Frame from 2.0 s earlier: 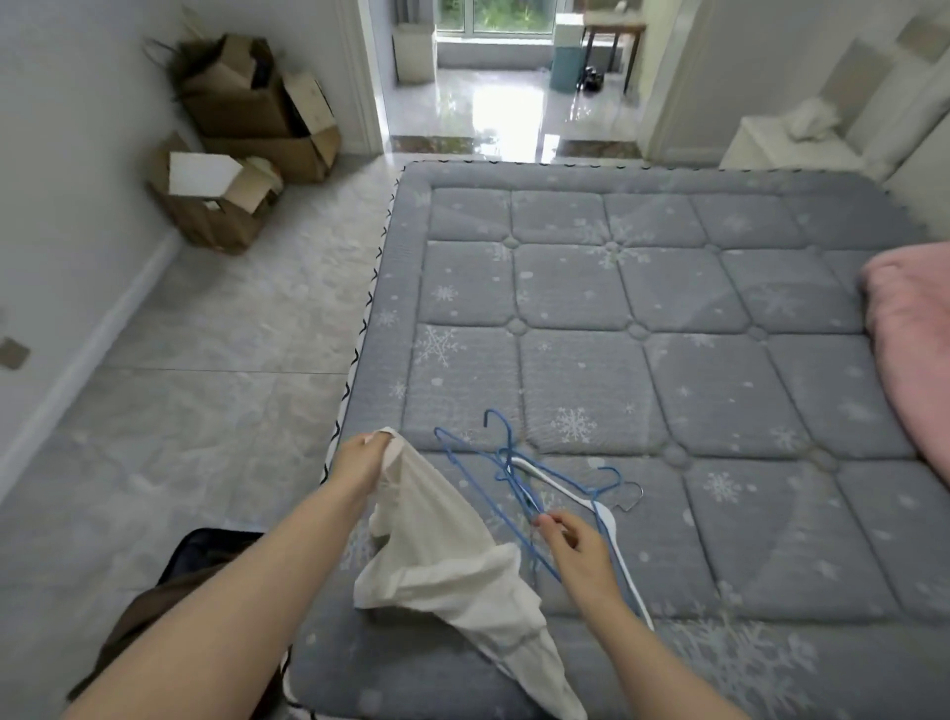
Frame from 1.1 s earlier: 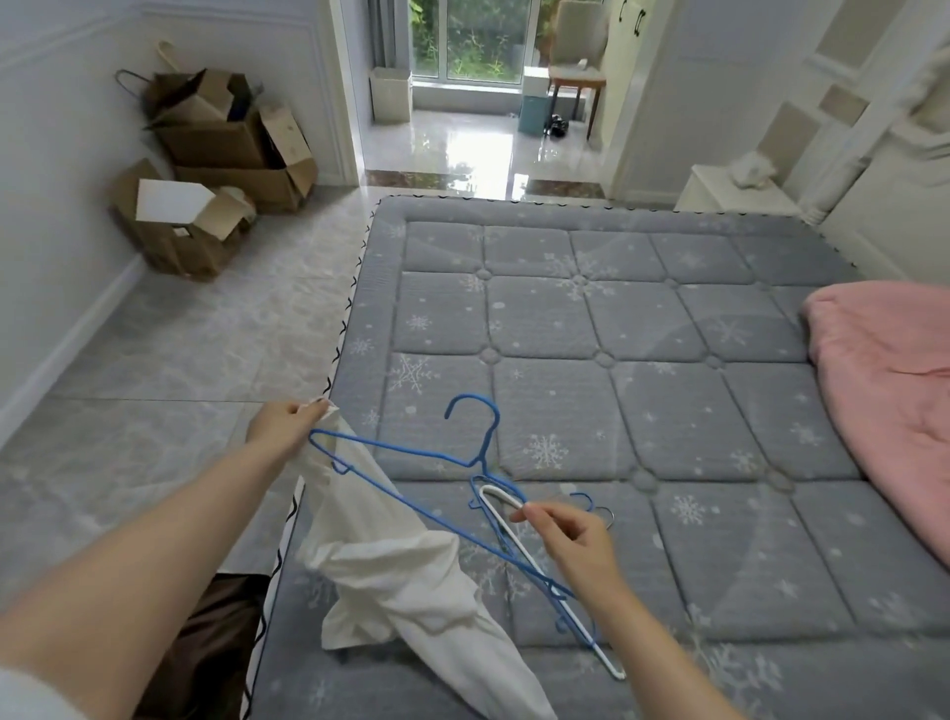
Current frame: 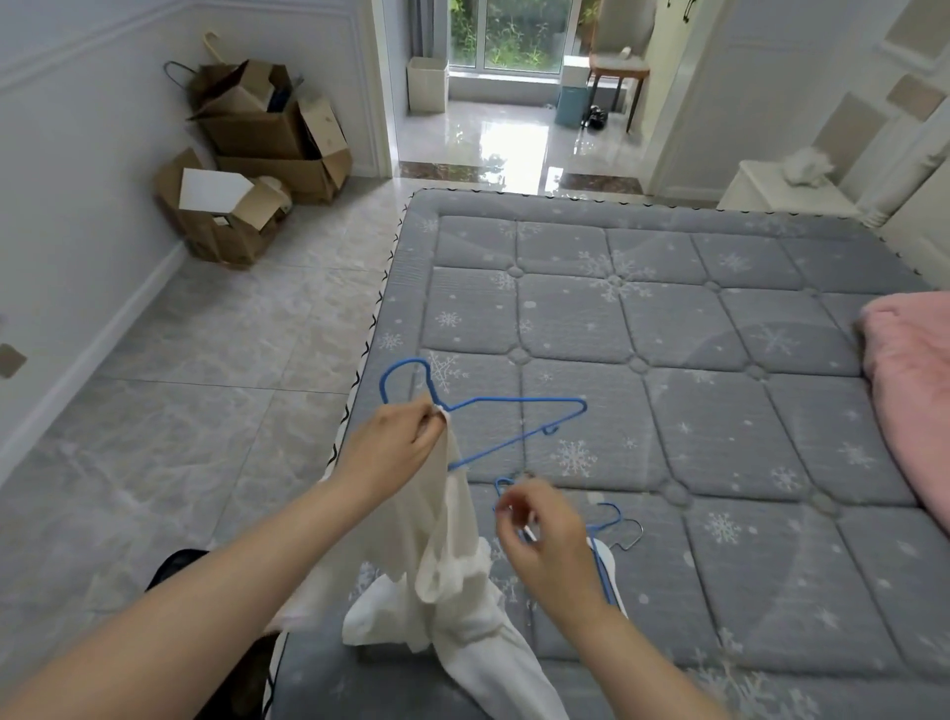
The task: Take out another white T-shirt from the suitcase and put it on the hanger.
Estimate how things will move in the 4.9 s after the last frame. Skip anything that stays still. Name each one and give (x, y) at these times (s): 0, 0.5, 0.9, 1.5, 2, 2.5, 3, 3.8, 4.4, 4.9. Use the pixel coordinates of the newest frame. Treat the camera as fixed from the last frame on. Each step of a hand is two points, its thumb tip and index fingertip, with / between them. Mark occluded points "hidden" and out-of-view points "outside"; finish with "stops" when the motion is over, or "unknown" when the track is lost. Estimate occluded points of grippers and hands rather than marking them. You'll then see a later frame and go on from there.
white T-shirt with bear print: (430, 564) (437, 559) (429, 563) (444, 569) (465, 581) (479, 608) (479, 615) (473, 514) (401, 481) (363, 550)
blue wire hanger: (457, 428) (473, 417) (473, 421) (418, 460) (432, 465) (468, 486) (468, 487) (507, 320) (497, 257) (352, 313)
left hand: (433, 413)/(417, 436) (452, 390)/(431, 418) (449, 387)/(434, 413) (396, 436)/(390, 453) (410, 449)/(404, 461) (445, 471)/(423, 483) (453, 481)/(431, 485) (339, 304)/(300, 323) (130, 250)/(152, 303) (234, 325)/(269, 276)
right hand: (505, 509)/(506, 509) (484, 508)/(481, 499) (491, 513)/(483, 512) (608, 483)/(609, 476) (600, 454)/(604, 459) (542, 451)/(524, 454) (523, 485)/(486, 464) (669, 367)/(660, 356) (688, 296)/(663, 295) (550, 313)/(535, 309)

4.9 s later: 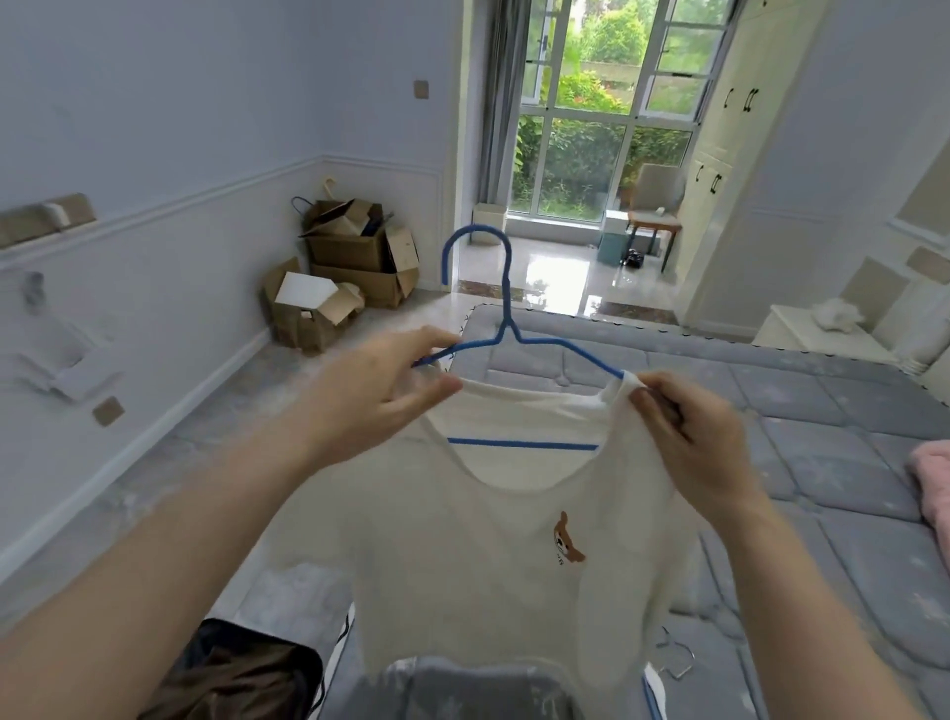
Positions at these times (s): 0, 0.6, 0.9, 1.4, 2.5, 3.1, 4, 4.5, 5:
white T-shirt with bear print: (497, 549) (545, 572) (500, 657) outside hidden hidden hidden hidden hidden
blue wire hanger: (508, 379) (541, 388) (452, 473) hidden hidden hidden hidden hidden hidden
left hand: (456, 374)/(462, 349) (476, 362)/(467, 388) (345, 469)/(347, 499) unknown
right hand: (639, 393)/(624, 391) (636, 468)/(670, 451) (603, 436)/(600, 444) (375, 517)/(339, 518) unknown

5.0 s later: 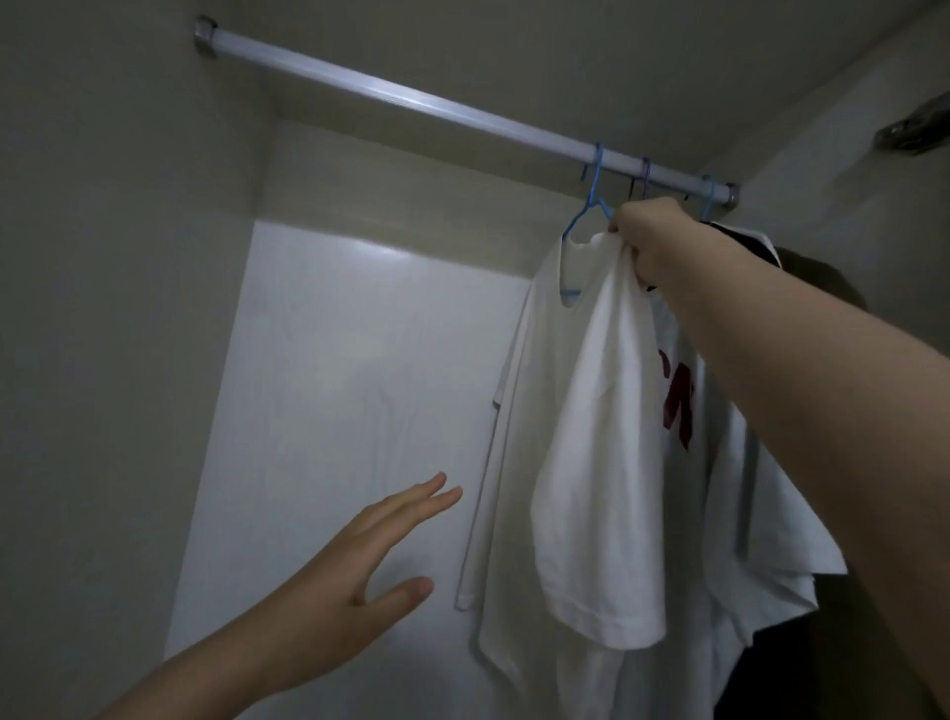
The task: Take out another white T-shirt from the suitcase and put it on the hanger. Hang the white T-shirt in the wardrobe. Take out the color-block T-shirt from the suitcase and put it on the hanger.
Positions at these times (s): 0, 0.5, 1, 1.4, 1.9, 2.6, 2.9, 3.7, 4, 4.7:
white T-shirt with bear print: (572, 468) (571, 488) (568, 471) (568, 471) hidden hidden hidden hidden hidden hidden
left hand: (439, 580)/(461, 487) (479, 682)/(514, 603) outside outside unknown
right hand: (611, 220)/(615, 211) (610, 397)/(644, 344) outside unknown

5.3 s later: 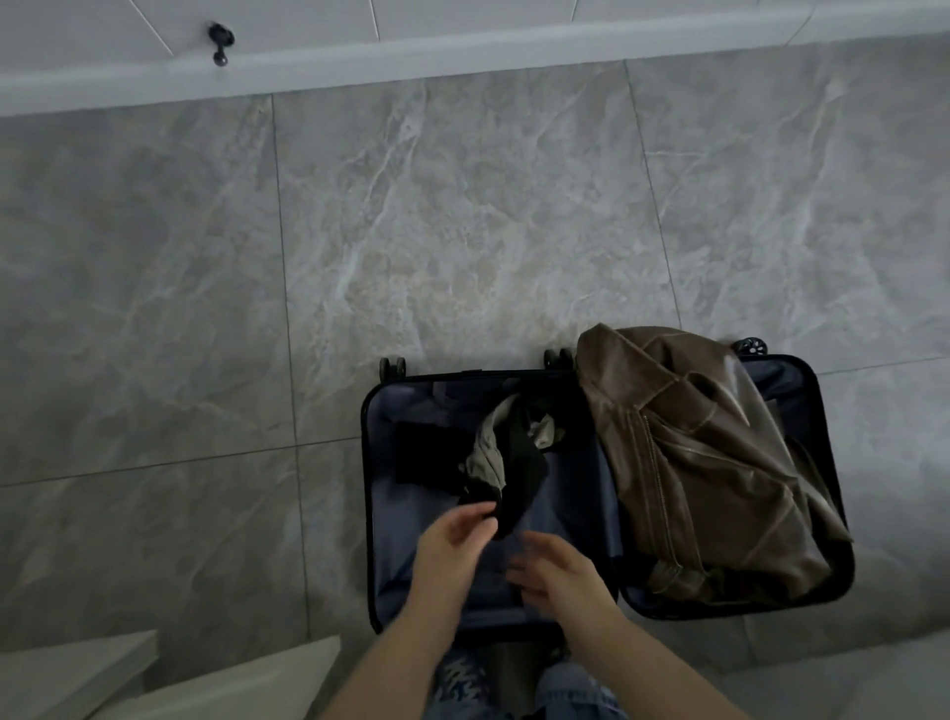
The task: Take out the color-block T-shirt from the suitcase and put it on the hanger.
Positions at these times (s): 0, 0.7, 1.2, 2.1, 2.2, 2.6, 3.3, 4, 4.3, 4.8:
olive and black color-block T-shirt: (490, 453) (584, 656) outside hidden hidden hidden hidden hidden hidden hidden
left hand: (493, 528)/(498, 514) outside unknown
right hand: (528, 562)/(515, 547) outside unknown

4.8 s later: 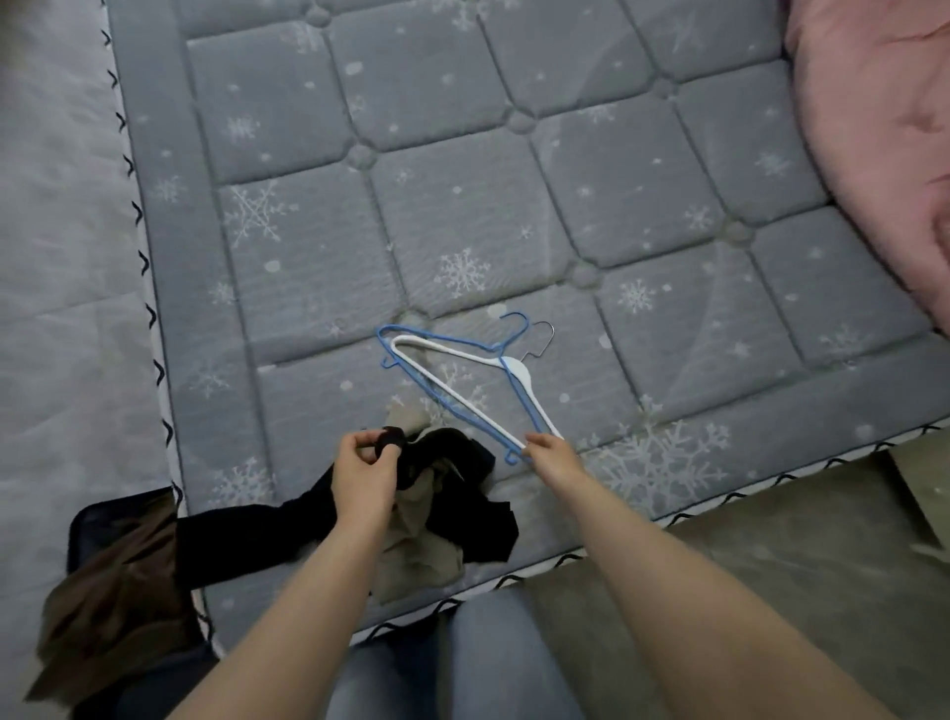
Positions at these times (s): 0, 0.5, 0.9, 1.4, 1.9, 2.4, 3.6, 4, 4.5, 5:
blue wire hanger: (475, 379) (475, 379) (478, 371) (439, 397) (364, 493) (226, 476) (78, 519) outside outside outside
olive and black color-block T-shirt: (423, 512) (422, 473) (419, 468) (397, 506) (343, 575) (253, 602) (79, 699) outside outside outside
left hand: (395, 442)/(385, 438) (395, 444)/(396, 441) (391, 444)/(390, 442) (349, 458)/(349, 458) (244, 514)/(257, 513) (21, 429)/(49, 440) outside outside unknown
right hand: (525, 452)/(525, 442) (528, 434)/(527, 433) (526, 428)/(526, 427) (473, 444)/(457, 444) (429, 564)/(365, 487) (315, 573)/(267, 472) (277, 607)/(194, 535) (207, 453)/(181, 425) (261, 449)/(225, 456) (350, 358)/(325, 327)

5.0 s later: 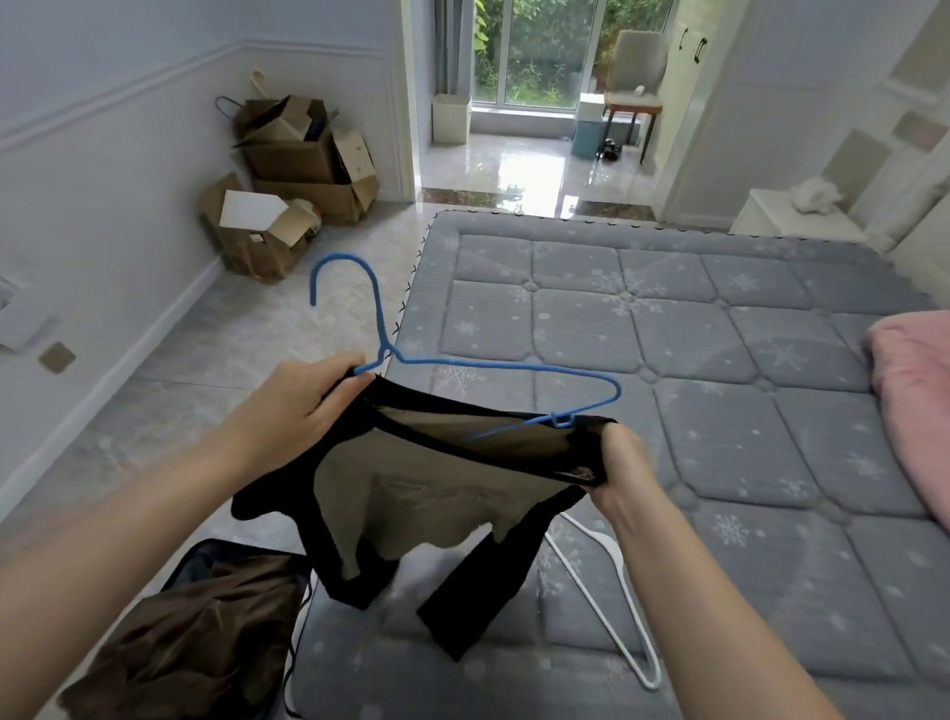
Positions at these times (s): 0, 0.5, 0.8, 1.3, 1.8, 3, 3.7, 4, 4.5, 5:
blue wire hanger: (408, 386) (404, 400) (423, 413) (460, 409) (493, 343) (290, 405) hidden hidden hidden hidden
olive and black color-block T-shirt: (430, 497) (429, 504) (428, 510) (420, 511) (453, 477) (394, 519) hidden hidden hidden hidden
left hand: (369, 374)/(356, 400) (359, 385)/(337, 401) (374, 395)/(380, 393) (418, 406)/(397, 411) (378, 340)/(366, 350) (163, 544)/(87, 458) unknown
right hand: (580, 435)/(572, 419) (601, 435)/(590, 409) (575, 433)/(558, 409) (541, 426)/(504, 409) (575, 357)/(561, 338) (460, 376)/(459, 391) unknown

